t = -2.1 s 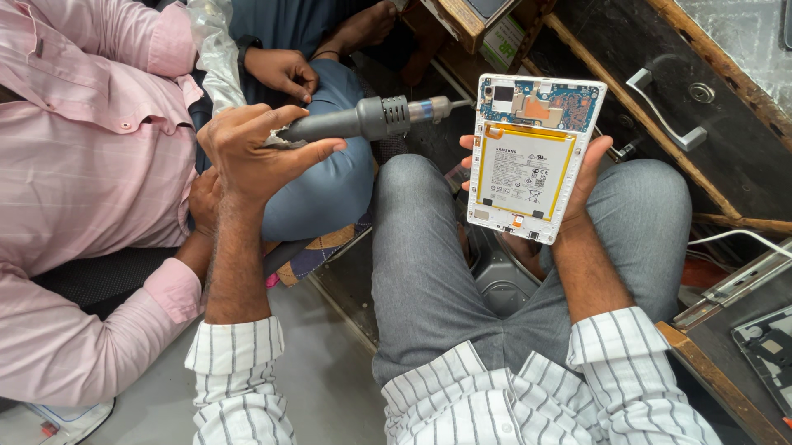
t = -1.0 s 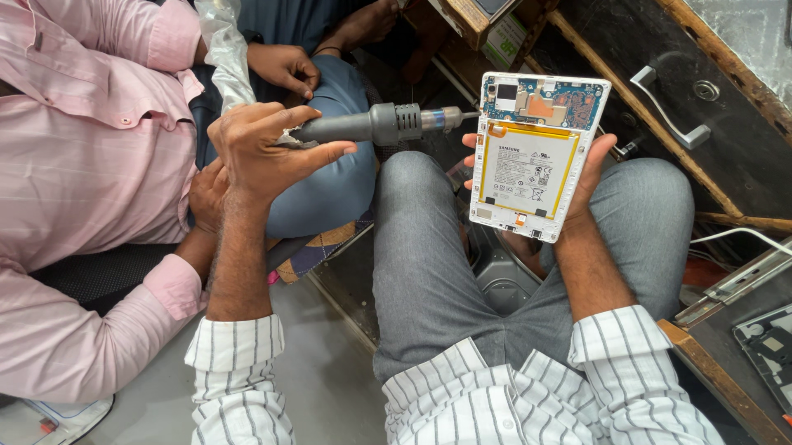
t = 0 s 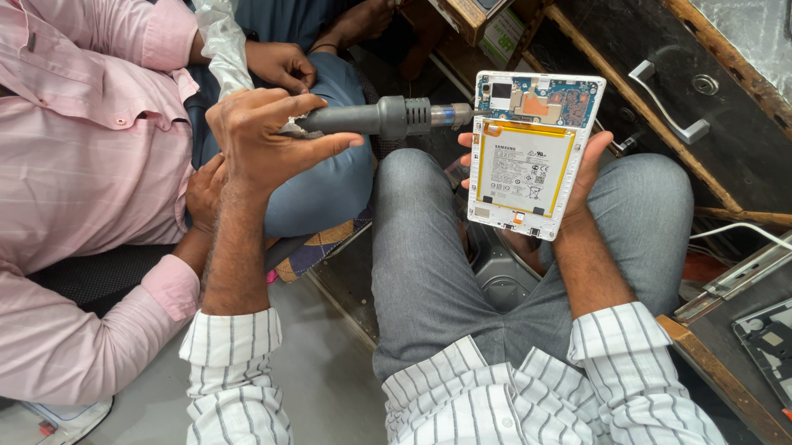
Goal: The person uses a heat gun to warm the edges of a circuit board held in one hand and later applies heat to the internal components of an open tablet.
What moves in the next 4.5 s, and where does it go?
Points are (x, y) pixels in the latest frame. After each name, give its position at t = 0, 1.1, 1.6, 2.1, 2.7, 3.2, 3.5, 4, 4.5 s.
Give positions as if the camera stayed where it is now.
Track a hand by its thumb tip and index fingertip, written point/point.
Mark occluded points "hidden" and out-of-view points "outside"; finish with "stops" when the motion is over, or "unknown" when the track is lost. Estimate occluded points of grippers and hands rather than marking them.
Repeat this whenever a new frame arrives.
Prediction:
gray heat gun: (370, 119) (383, 118) (386, 117) (389, 115) (396, 117) (403, 121) (406, 120) (413, 140) (430, 153)
left hand: (360, 137)/(319, 104) (371, 134)/(329, 98) (371, 132)/(330, 94) (376, 135)/(333, 92) (381, 136)/(340, 95) (389, 140)/(346, 100) (391, 139)/(348, 100) (402, 164)/(352, 130) (420, 175)/(373, 146)

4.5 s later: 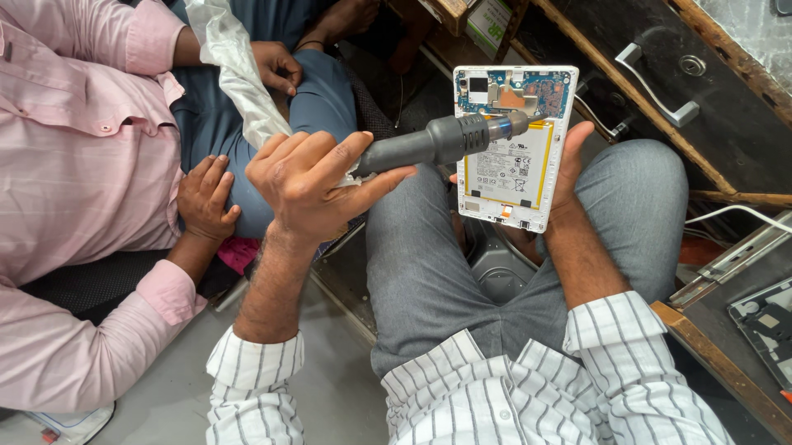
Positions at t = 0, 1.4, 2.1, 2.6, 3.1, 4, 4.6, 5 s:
gray heat gun: (420, 146) (423, 119) (411, 120) (402, 122) (394, 122) (382, 121) stops
left hand: (410, 169)/(361, 140) (416, 146)/(362, 116) (406, 150)/(350, 123) (397, 148)/(342, 126) (386, 151)/(335, 128) (376, 148)/(323, 128) (382, 147)/(329, 126) (378, 146)/(323, 124)
right hand: (593, 127)/(496, 101) (595, 129)/(480, 122) (597, 128)/(483, 107) (602, 127)/(486, 106) (602, 126)/(484, 108) (605, 124)/(487, 105) stops

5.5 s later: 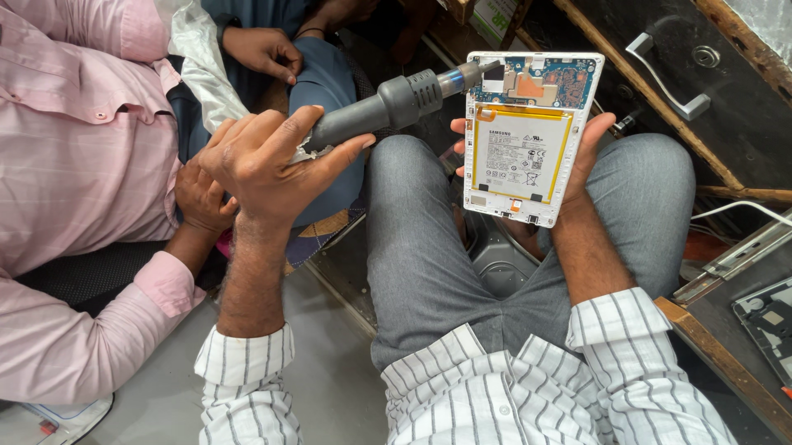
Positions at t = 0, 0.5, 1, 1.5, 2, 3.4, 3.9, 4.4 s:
gray heat gun: (372, 112) (364, 115) (357, 114) (363, 122) (367, 133) (372, 150) (372, 162) (378, 174)
open white tablet with exposed battery and circuit board: (528, 137) (531, 137) (532, 136) (535, 135) (536, 133) (539, 126) (544, 123) (552, 122)
left hand: (366, 139)/(313, 119) (358, 143)/(303, 122) (352, 141)/(298, 123) (359, 151)/(305, 129) (360, 155)/(311, 134) (365, 171)/(319, 152) (369, 181)/(323, 160) (374, 194)/(328, 166)
right hand: (617, 120)/(491, 96) (620, 117)/(494, 95) (623, 116)/(492, 96) (627, 115)/(496, 92) (627, 115)/(499, 92) (639, 105)/(504, 95) (646, 103)/(515, 92) (653, 98)/(519, 88)

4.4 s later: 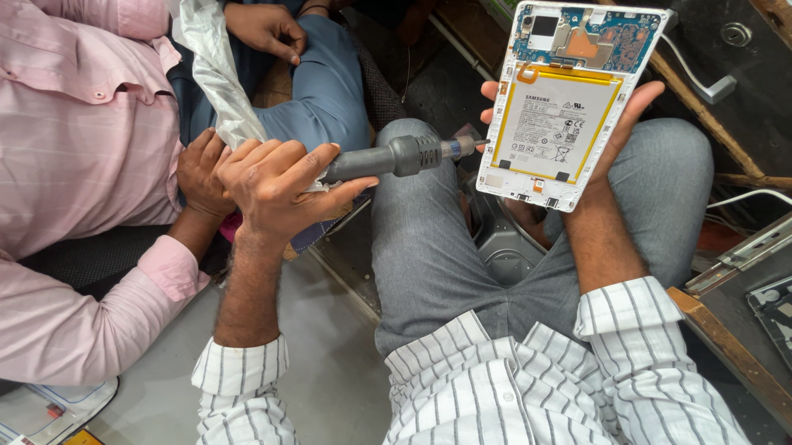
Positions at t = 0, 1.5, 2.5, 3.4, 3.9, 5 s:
gray heat gun: (381, 161) (386, 188) (413, 190) (433, 198) (441, 197) (449, 203)
left hand: (376, 182)/(329, 152) (378, 207)/(340, 170) (405, 207)/(367, 175) (428, 209)/(385, 182) (434, 209)/(393, 178) (439, 216)/(399, 185)
right hand: (671, 86)/(530, 72) (680, 80)/(545, 59) (679, 80)/(543, 65) (676, 85)/(540, 62) stops

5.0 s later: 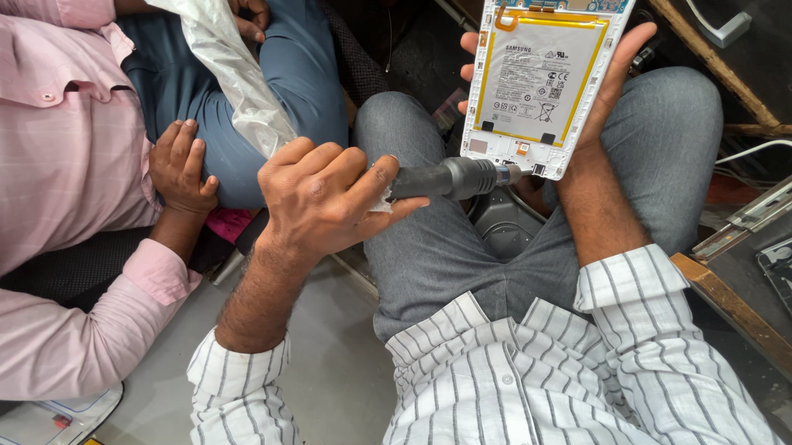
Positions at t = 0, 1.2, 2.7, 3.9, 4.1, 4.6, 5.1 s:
gray heat gun: (434, 180) (441, 182) (444, 173) (444, 148) (442, 141) (440, 134) (436, 120)
open white tablet with exposed battery and circuit board: (541, 70) (537, 75) (529, 83) (524, 87) (524, 87) (520, 89) (516, 92)
left hand: (425, 195)/(381, 166) (436, 196)/(388, 168) (431, 189)/(387, 160) (431, 169)/(382, 137) (433, 165)/(380, 134) (432, 158)/(376, 131) (429, 145)/(370, 116)
right hand: (665, 32)/(515, 22) (653, 42)/(516, 21) (634, 59)/(517, 26) (617, 64)/(511, 30) (615, 68)/(510, 33) (612, 65)/(505, 33) (605, 69)/(497, 39)

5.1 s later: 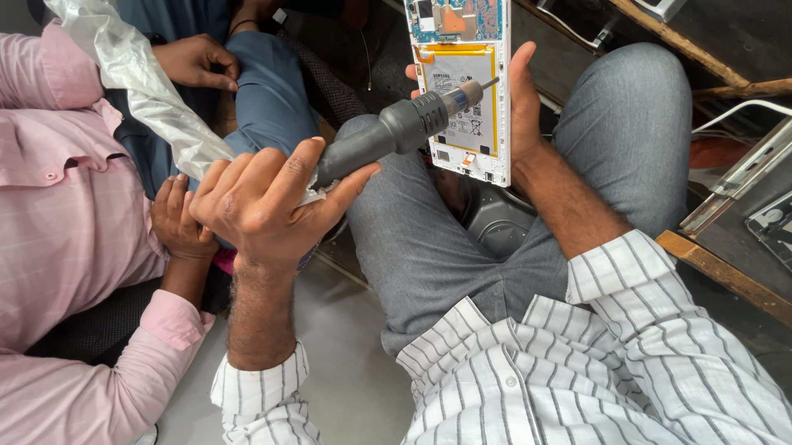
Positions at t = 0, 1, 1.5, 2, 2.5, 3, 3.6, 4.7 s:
gray heat gun: (375, 138) (356, 116) (351, 99) (349, 87) (340, 109) (344, 119) (340, 119) (319, 110)
left hand: (374, 163)/(312, 148) (354, 143)/(292, 134) (351, 126)/(290, 120) (352, 115)/(286, 107) (338, 135)/(282, 132) (342, 146)/(286, 141) (339, 147)/(281, 142) (322, 138)/(265, 131)
right hand: (535, 55)/(433, 46) (526, 55)/(429, 69) (522, 56)/(424, 67) (527, 49)/(420, 67) (527, 49)/(424, 61) (528, 52)/(424, 66) (537, 48)/(428, 61) (537, 46)/(418, 68)

